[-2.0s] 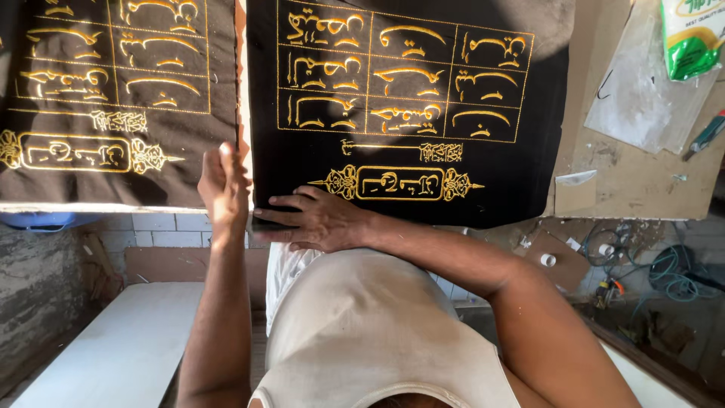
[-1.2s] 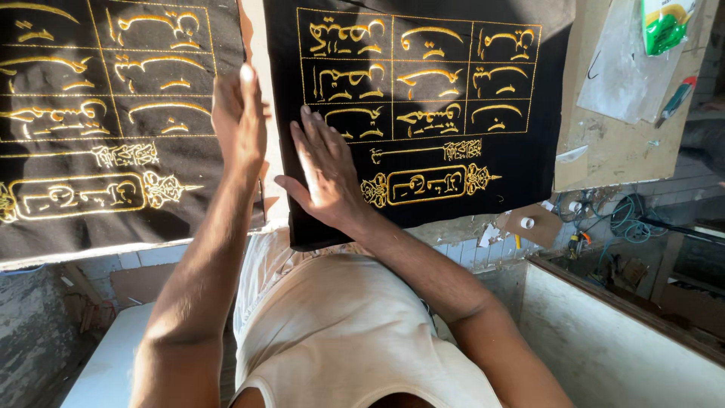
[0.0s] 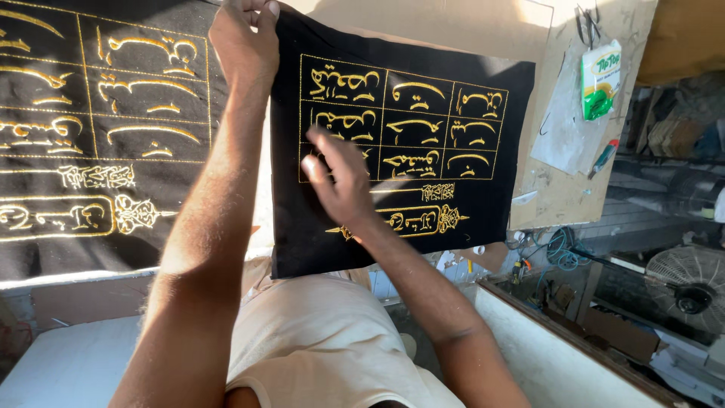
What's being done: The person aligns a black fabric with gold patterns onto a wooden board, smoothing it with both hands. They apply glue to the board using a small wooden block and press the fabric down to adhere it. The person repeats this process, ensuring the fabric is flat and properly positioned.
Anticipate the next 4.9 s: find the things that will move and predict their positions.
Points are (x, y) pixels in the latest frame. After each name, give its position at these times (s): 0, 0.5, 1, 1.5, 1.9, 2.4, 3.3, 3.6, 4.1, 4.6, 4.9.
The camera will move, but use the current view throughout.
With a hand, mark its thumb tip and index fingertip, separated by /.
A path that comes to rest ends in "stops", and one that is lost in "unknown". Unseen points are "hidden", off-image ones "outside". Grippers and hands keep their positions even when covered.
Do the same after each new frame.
black fabric with gold calligraphy: (402, 156) (409, 133) (424, 125) (427, 124) (428, 119) (429, 120) (437, 122) (435, 120) (440, 115) (431, 114) (429, 107)
left hand: outside outside outside/(291, 4) outside/(287, 7) outside/(283, 20) outside/(283, 19) (390, 40)/(388, 27) (393, 33)/(387, 22) (387, 22)/(377, 11) (329, 30)/outside (374, 108)/(356, 76)
right hand: (310, 162)/(317, 133) (386, 24)/(386, 19) (401, 15)/(410, 12) (397, 18)/(412, 20) (404, 3)/(420, 7) (408, 3)/(421, 5) (430, 39)/(445, 29) (432, 33)/(448, 28) (443, 21)/(453, 20) (443, 14)/(451, 10) (435, 26)/(450, 22)

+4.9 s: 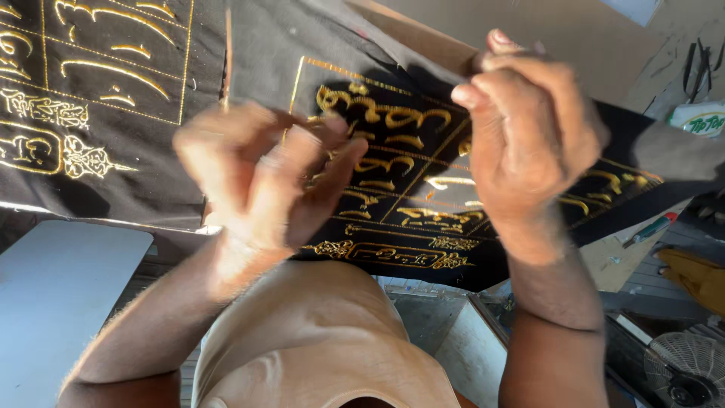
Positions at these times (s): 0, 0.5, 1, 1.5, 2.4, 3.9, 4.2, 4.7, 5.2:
black fabric with gold calligraphy: (413, 181) (398, 174) (391, 194) (384, 199) (371, 217) (387, 216) (392, 216) (399, 222) (393, 226)
left hand: (349, 155)/(316, 124) (365, 195)/(358, 178) (342, 228)/(343, 210) (346, 238)/(352, 221) (342, 242)/(343, 215) (336, 236)/(348, 215) (337, 231)/(348, 220) (341, 236)/(344, 224) (347, 247)/(346, 221)
right hand: (457, 76)/(476, 78) (366, 216)/(366, 207) (361, 231)/(381, 217) (359, 225)/(365, 210) (348, 227)/(351, 207) (376, 239)/(383, 225) (378, 244)/(389, 235) (441, 213)/(444, 205) (405, 226)/(411, 225)

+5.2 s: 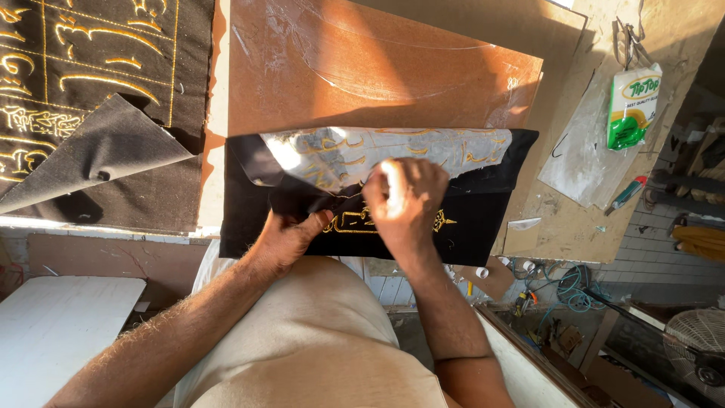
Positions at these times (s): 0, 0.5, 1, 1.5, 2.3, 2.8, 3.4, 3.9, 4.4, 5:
black fabric with gold calligraphy: (368, 181) (370, 173) (377, 142) (387, 128) (372, 112) (371, 116) (378, 117) (381, 110) (385, 107) (381, 103)
left hand: (329, 212)/(326, 195) (315, 194)/(314, 194) (294, 50)/(267, 40) unknown
right hand: (377, 171)/(382, 167) (399, 187)/(410, 150) (386, 63)/(402, 70) (347, 1)/outside outside outside outside (351, 2)/outside outside outside

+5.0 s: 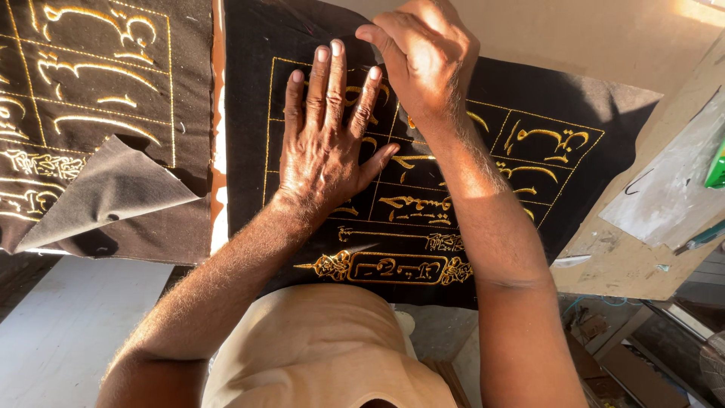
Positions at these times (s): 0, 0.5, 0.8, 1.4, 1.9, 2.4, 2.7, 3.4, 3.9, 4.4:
black fabric with gold calligraphy: (408, 170) (410, 172) (409, 177) (406, 178) (419, 183) (421, 186) (425, 195) (414, 204) (407, 218) (413, 233)
left hand: (398, 147)/(375, 69) (397, 152)/(364, 63) (276, 59)/(217, 18) outside/(232, 10) (362, 103)/(361, 54) (378, 119)/(343, 35) (329, 83)/outside (267, 292)/(210, 251) (268, 288)/(220, 274) (477, 336)/(473, 290)
right hand: (359, 28)/(374, 27) (367, 17)/(378, 16) (414, 48)/(427, 22) (428, 36)/(440, 38) (350, 124)/(383, 58) (595, 123)/(677, 102) (593, 125)/(668, 103) (500, 280)/(558, 269) (486, 300)/(540, 288) (545, 197)/(617, 158)

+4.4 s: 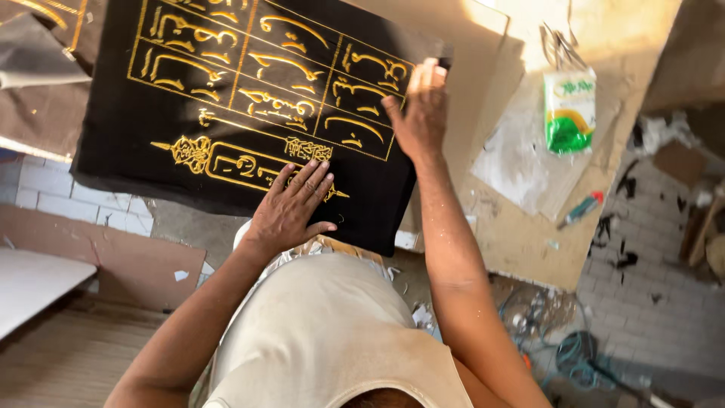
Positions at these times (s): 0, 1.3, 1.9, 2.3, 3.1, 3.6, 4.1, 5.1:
black fabric with gold calligraphy: (266, 96) (248, 76) (252, 75) (253, 73) (253, 73) (255, 77) (259, 78) (264, 85)
left hand: (338, 226)/(329, 173) (250, 37)/outside (249, 35)/outside (249, 37)/outside (251, 38)/outside (249, 40)/outside (244, 34)/outside (248, 28)/outside
right hand: (383, 96)/(424, 61) outside outside outside outside outside outside outside

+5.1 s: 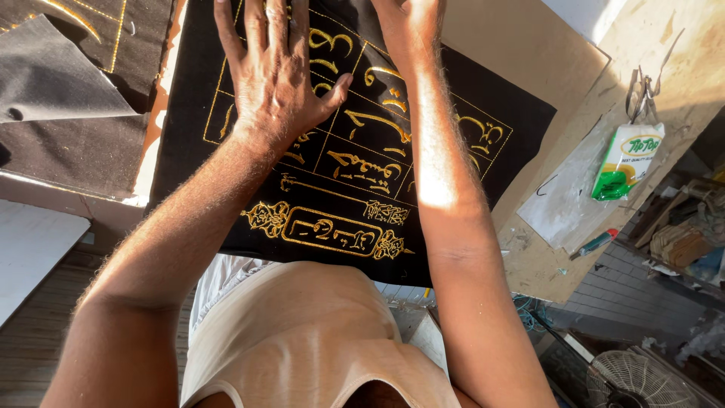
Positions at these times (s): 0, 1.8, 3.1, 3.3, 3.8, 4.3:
black fabric with gold calligraphy: (351, 138) (363, 154) outside outside (647, 318) outside
brown wooden board: hidden hidden outside outside outside (380, 259)
left hand: (348, 76)/outside (253, 5)/outside outside outside (320, 271)/(348, 247) (171, 257)/(125, 224)
right hand: outside/(384, 5) (543, 166)/(550, 172) outside outside outside outside

